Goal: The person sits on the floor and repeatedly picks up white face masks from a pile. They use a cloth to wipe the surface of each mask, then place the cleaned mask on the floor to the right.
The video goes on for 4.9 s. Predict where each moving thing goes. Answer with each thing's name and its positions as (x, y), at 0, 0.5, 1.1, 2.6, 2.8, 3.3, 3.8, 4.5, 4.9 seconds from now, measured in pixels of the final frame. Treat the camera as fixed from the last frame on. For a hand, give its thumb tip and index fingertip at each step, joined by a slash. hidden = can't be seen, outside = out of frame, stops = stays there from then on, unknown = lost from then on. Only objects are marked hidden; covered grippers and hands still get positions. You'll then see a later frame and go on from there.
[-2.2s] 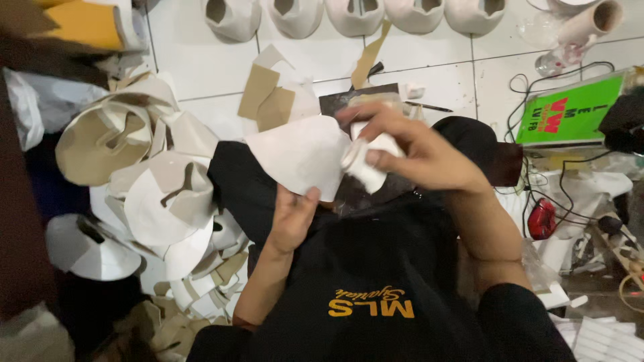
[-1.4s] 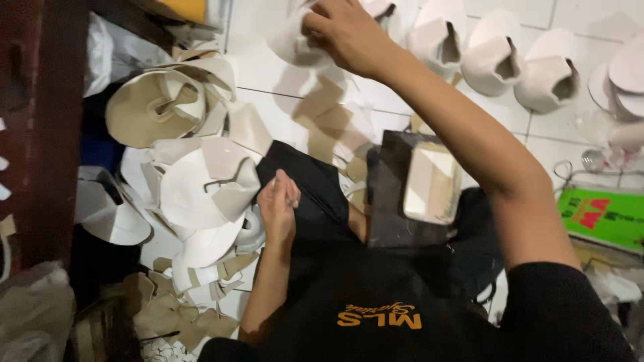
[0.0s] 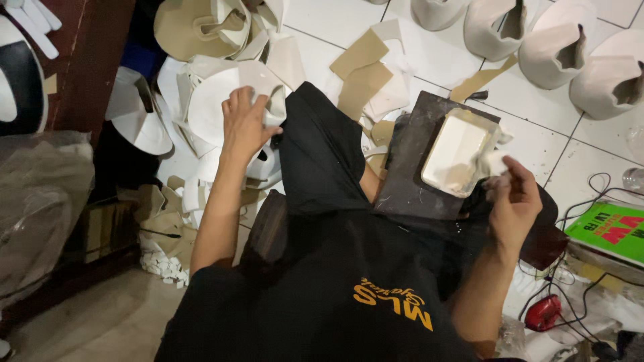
white mask-shaped shell: (231, 101) (282, 95) (415, 163) (398, 121) (401, 152) (400, 131) (341, 101) (351, 114) (349, 109)
small folded white cloth: (493, 161) (487, 177) (463, 173) (508, 201) (441, 197) (441, 167) (493, 147) (461, 139) (483, 166)
left hand: (282, 138)/(267, 108) (264, 122)/(249, 105) (395, 192)/(395, 180) (429, 143)/(436, 134) (449, 166)/(465, 149) (364, 127)/(371, 155) (355, 118)/(359, 96) (362, 131)/(366, 111) (357, 126)/(370, 113)
right hand: (506, 178)/(508, 166) (497, 184)/(486, 171) (469, 186)/(452, 182) (505, 215)/(503, 204) (446, 213)/(452, 204) (439, 185)/(452, 173) (486, 161)/(497, 154) (461, 150)/(467, 150) (479, 180)/(489, 175)

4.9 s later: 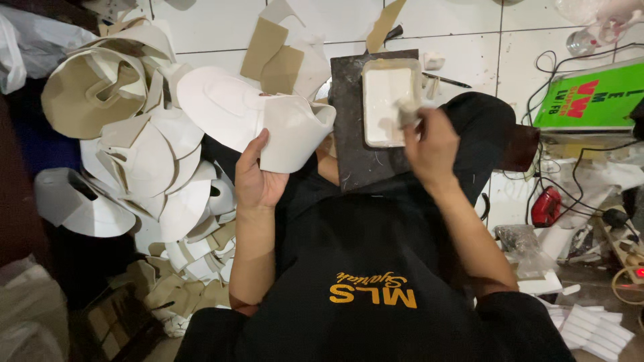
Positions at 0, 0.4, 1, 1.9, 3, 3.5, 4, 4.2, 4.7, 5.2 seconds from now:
white mask-shaped shell: (259, 117) (270, 117) (305, 110) (306, 116) (303, 106) (327, 126) (335, 123) (325, 117) (326, 117) (331, 123)
small folded white cloth: (408, 113) (402, 135) (337, 168) (344, 162) (328, 161) (396, 98) (378, 104) (338, 151) (330, 149) (383, 117)
left hand: (263, 136)/(272, 116) (271, 126)/(284, 106) (290, 140)/(339, 116) (274, 128)/(313, 102) (269, 128)/(330, 104) (280, 120)/(312, 99) (289, 128)/(342, 103) (267, 124)/(329, 84) (274, 134)/(327, 103) (274, 123)/(332, 89)
right hand: (410, 127)/(416, 119) (403, 148)/(413, 144) (344, 179)/(348, 168) (378, 171)/(368, 168) (333, 172)/(337, 168) (405, 112)/(414, 104) (379, 120)/(386, 108) (355, 158)/(358, 157) (337, 166)/(339, 158) (391, 127)/(397, 119)

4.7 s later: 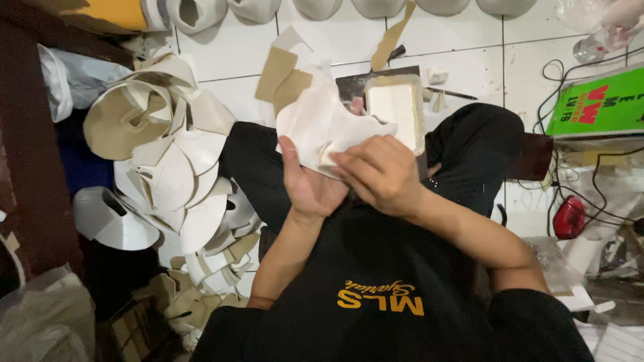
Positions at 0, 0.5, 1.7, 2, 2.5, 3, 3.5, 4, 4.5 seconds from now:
white mask-shaped shell: (327, 129) (330, 134) (329, 140) (326, 137) (312, 129) (331, 137) (320, 131) (276, 132) (292, 129)
small folded white cloth: (328, 157) (377, 125) (373, 121) (385, 139) (346, 141) (382, 164) (339, 138) (397, 102) (400, 128)
left hand: (279, 146)/(327, 116) (277, 136)/(329, 103) (278, 153)/(335, 120) (277, 146)/(325, 117) (291, 156)/(344, 123) (290, 137)/(322, 111) (327, 172)/(325, 133) (284, 129)/(271, 121) (259, 129)/(278, 108)
right hand: (335, 173)/(337, 165) (384, 135)/(391, 127) (387, 126)/(393, 121) (394, 145)/(400, 139) (354, 159)/(363, 159) (391, 166)/(388, 155) (347, 140)/(346, 132) (399, 111)/(408, 108) (405, 138)/(411, 132)

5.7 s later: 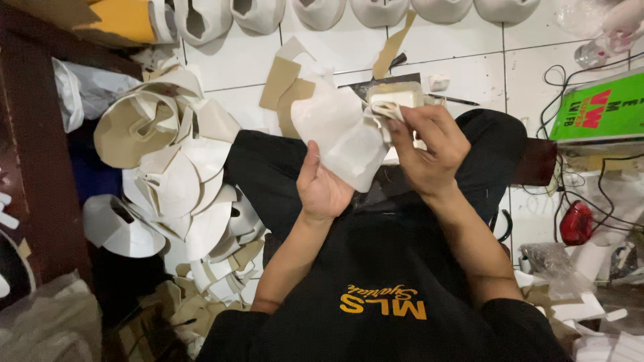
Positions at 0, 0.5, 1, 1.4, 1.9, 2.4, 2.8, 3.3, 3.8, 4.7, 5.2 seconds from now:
white mask-shaped shell: (340, 133) (344, 121) (336, 122) (343, 138) (364, 152) (345, 138) (351, 144) (345, 136) (345, 136) (353, 145) (352, 148)
small folded white cloth: (387, 108) (336, 152) (337, 172) (406, 142) (372, 142) (345, 146) (374, 119) (346, 163) (349, 150) (389, 110) (406, 113)
left hand: (313, 150)/(333, 120) (307, 165)/(348, 134) (288, 150)/(324, 121) (295, 135)/(323, 113) (324, 151)/(350, 130) (289, 148)/(336, 117) (287, 149)/(339, 118) (282, 154)/(338, 120) (288, 160)/(349, 130) (289, 164)/(353, 134) (284, 151)/(343, 121)
right hand: (394, 124)/(400, 117) (342, 161)/(347, 161) (341, 181)/(347, 178) (407, 149)/(407, 140) (377, 150)/(381, 140) (360, 162)/(355, 156) (386, 126)/(385, 120) (366, 172)/(366, 167) (350, 159)/(351, 158) (396, 119)/(402, 111) (409, 126)/(421, 120)

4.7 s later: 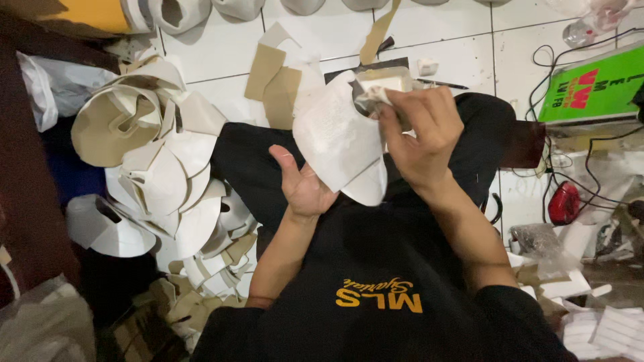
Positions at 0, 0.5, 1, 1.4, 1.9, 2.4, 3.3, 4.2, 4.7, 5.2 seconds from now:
white mask-shaped shell: (340, 136) (340, 139) (338, 120) (339, 133) (358, 133) (309, 99) (291, 102) outside hidden hidden
small folded white cloth: (375, 98) (393, 100) (323, 177) (372, 123) (401, 113) (331, 161) (323, 94) outside hidden hidden
left hand: (276, 158)/(340, 125) (270, 145)/(329, 111) (272, 150)/(337, 117) (298, 147)/(330, 109) (273, 124)/(318, 103) (266, 142)/(294, 102) (305, 143)/(297, 107) (220, 136)/(233, 134) (236, 107)/(220, 99) (232, 93)/(220, 87)
right hand: (383, 107)/(389, 99) (396, 114)/(408, 107) (332, 184)/(337, 180) (379, 127)/(379, 122) (408, 119)/(411, 116) (349, 167)/(348, 167) (325, 99)/(325, 84) outside unknown

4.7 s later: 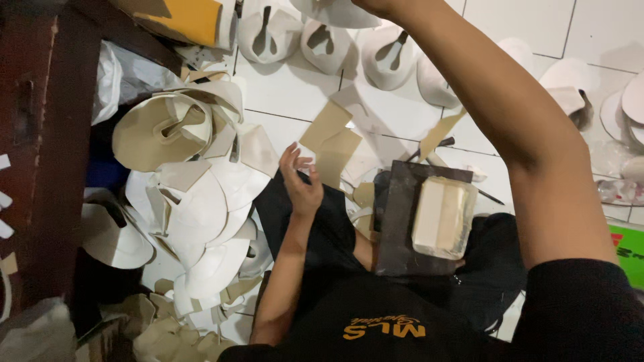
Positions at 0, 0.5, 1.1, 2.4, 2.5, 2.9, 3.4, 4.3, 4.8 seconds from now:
white shell with tan lining: (163, 131) (163, 131) (163, 131) (189, 126) (200, 129) (391, 204) (359, 254) (370, 227) (387, 224)
small folded white cloth: hidden hidden (470, 217) (512, 251) (509, 250) (555, 306) (489, 340) (466, 345) (435, 311)
left hand: (312, 172)/(297, 158) (315, 161)/(302, 148) (200, 255)/(190, 249) (160, 139)/(147, 132) (173, 155)/(166, 142) (342, 298)/(349, 277) (341, 283)/(355, 287) (374, 228)/(367, 222) (388, 226)/(368, 201)

